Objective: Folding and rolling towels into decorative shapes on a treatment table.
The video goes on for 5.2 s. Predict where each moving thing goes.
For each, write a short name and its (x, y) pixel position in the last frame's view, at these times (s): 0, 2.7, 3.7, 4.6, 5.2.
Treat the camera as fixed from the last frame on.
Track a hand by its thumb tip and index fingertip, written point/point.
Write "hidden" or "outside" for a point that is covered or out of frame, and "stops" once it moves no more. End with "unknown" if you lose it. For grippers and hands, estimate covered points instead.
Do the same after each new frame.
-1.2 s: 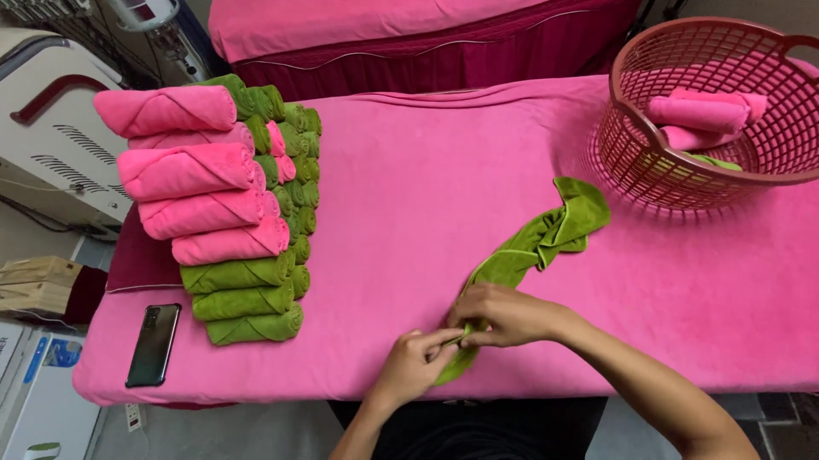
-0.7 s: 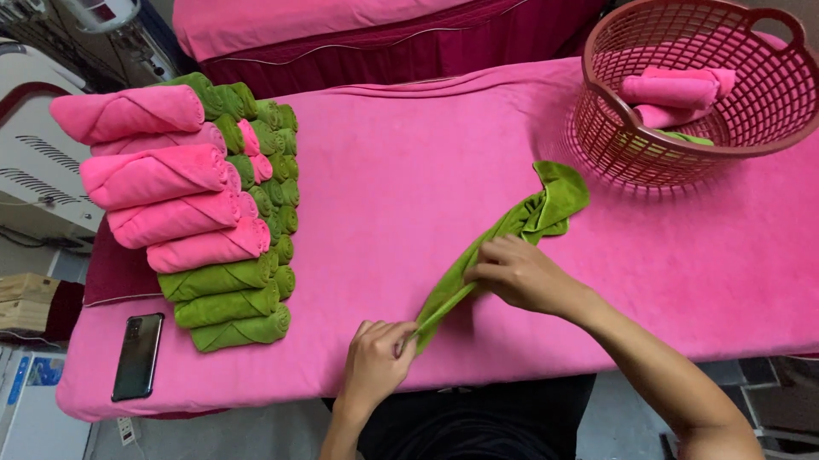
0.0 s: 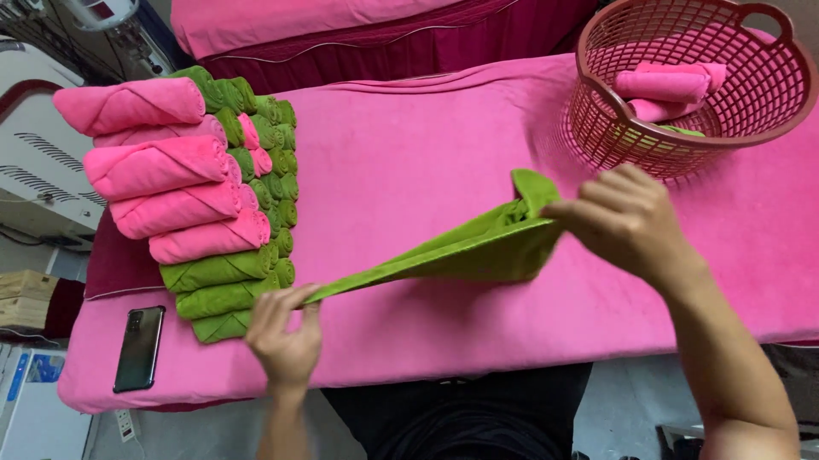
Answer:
green towel: (467, 252) (405, 91) (442, 259) stops
left hand: (319, 289)/(317, 287) (217, 107)/(232, 147) (375, 407)/(373, 407) (369, 229)/(360, 218) (376, 180)/(370, 175)
right hand: (548, 218)/(549, 210) (699, 50)/(698, 78) (542, 391)/(547, 393) (474, 223)/(474, 216) (474, 155)/(479, 143)

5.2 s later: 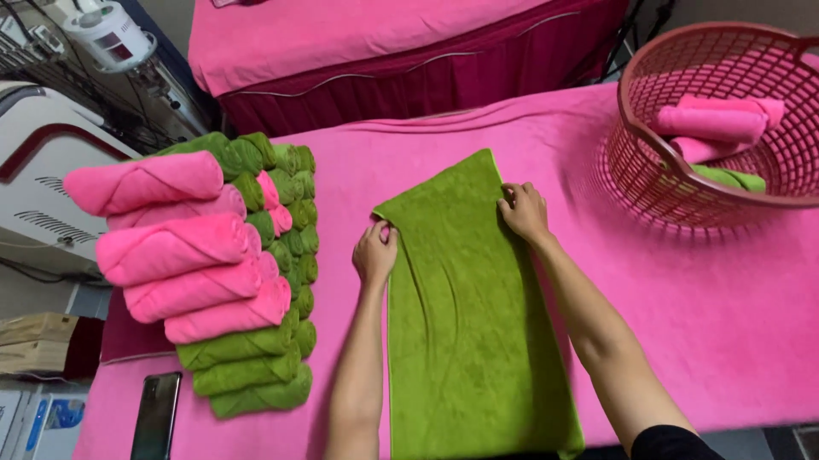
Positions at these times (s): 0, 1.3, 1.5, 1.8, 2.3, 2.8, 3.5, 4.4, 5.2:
green towel: (467, 313) (454, 279) (454, 283) (454, 279) (452, 279) (454, 267) (473, 291) (464, 303) (471, 307)
left hand: (394, 231)/(388, 224) (376, 190)/(365, 175) (385, 174)/(367, 165) (379, 172)/(370, 155) (369, 155)/(369, 154) (394, 183)/(383, 172) (387, 260)/(387, 244) (396, 379)/(394, 391) (423, 433)/(423, 414)
right hand: (499, 199)/(504, 186) (502, 146)/(500, 131) (497, 149)/(496, 135) (495, 146)/(498, 133) (494, 146)/(500, 143) (496, 145)/(503, 143) (520, 164)/(527, 157) (564, 377)/(564, 368) (613, 415)/(610, 373)

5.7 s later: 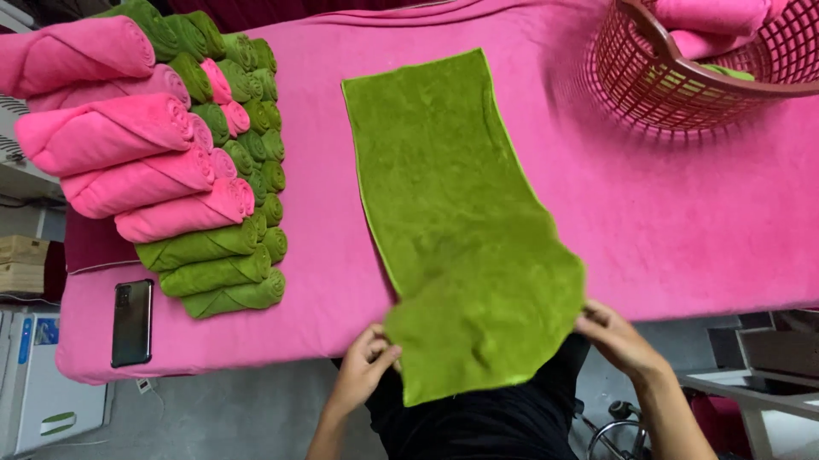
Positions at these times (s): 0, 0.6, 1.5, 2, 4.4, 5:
green towel: (450, 224) (449, 208) (444, 233) (438, 213) outside (438, 155)
left hand: (398, 347)/(395, 343) (445, 345)/(451, 349) (370, 402)/(358, 417) (368, 302)/(357, 287) (140, 5)/(140, 15) (376, 285)/(380, 279)
right hand: (574, 323)/(560, 297) (558, 323)/(558, 320) (554, 387)/(540, 375) (537, 278)/(546, 271) outside (546, 275)/(545, 269)

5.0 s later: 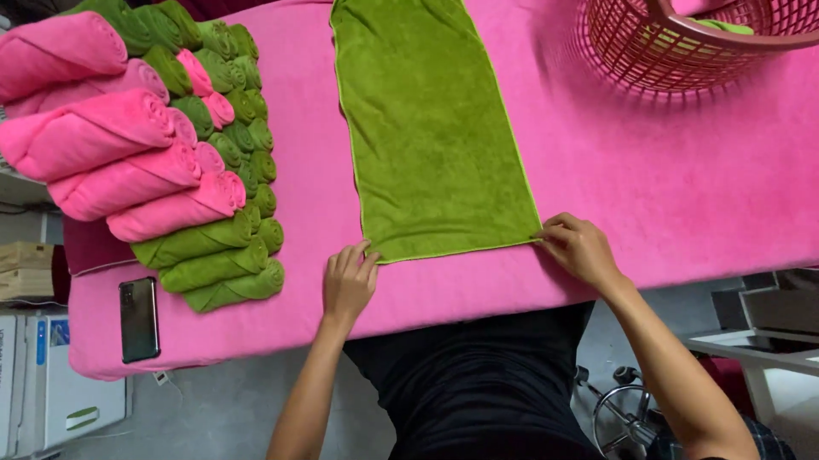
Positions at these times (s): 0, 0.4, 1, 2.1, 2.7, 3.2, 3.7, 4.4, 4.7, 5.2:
green towel: (429, 128) (433, 144) (439, 182) (441, 166) (441, 166) (441, 166) (441, 166) (441, 166) (442, 163) (442, 144)
left hand: (373, 262)/(377, 256) (374, 290)/(376, 288) (378, 347)/(380, 349) (464, 267)/(460, 238) (468, 160)/(451, 132) (465, 163)/(445, 132) (443, 131)/(423, 104) (410, 73)/(385, 54) (404, 47)/(378, 33) (398, 30)/(375, 17)
right hand: (542, 242)/(540, 236) (555, 281)/(556, 280) (562, 326)/(559, 324) (473, 378)/(454, 380) unknown

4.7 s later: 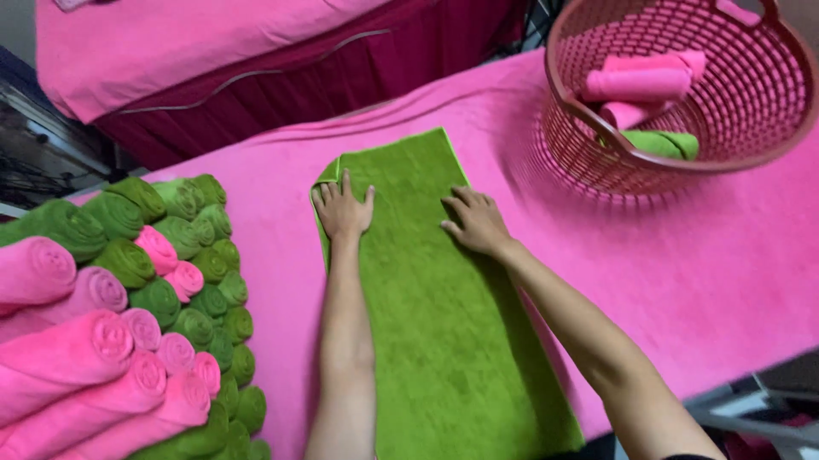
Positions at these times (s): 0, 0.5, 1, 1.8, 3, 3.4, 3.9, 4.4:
green towel: (429, 296) (425, 274) (427, 273) (434, 284) (441, 299) (443, 300) (443, 301) (439, 308)
left hand: (373, 187)/(346, 174) (366, 173)/(341, 161) (339, 159)/(336, 158) (466, 225)/(465, 219) (490, 254)/(489, 252) (489, 253)/(491, 251) (484, 234)/(483, 220) (462, 215)/(441, 190)
right hand: (440, 222)/(443, 198) (434, 148)/(441, 127) (439, 143)/(442, 125) (453, 114)/(442, 127) (447, 118)/(446, 135) (444, 129)/(441, 123) (442, 132)/(442, 125) (447, 138)/(449, 117)

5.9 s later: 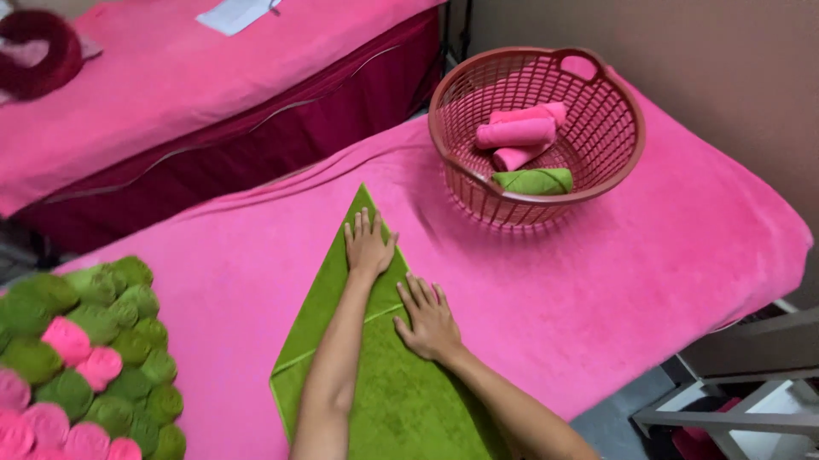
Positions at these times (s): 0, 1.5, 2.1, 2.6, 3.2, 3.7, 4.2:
left hand: (398, 230)/(378, 212) (334, 365)/(312, 330) (349, 332)/(324, 313) (374, 307)/(349, 286) (402, 219)/(374, 201) (392, 241)/(361, 222) (320, 363)/(284, 346)
right hand: (393, 318)/(397, 284) (379, 336)/(382, 303) (397, 328)/(398, 294) (403, 325)/(402, 292) (409, 330)/(405, 294) (409, 331)/(404, 295) (398, 328)/(396, 297)

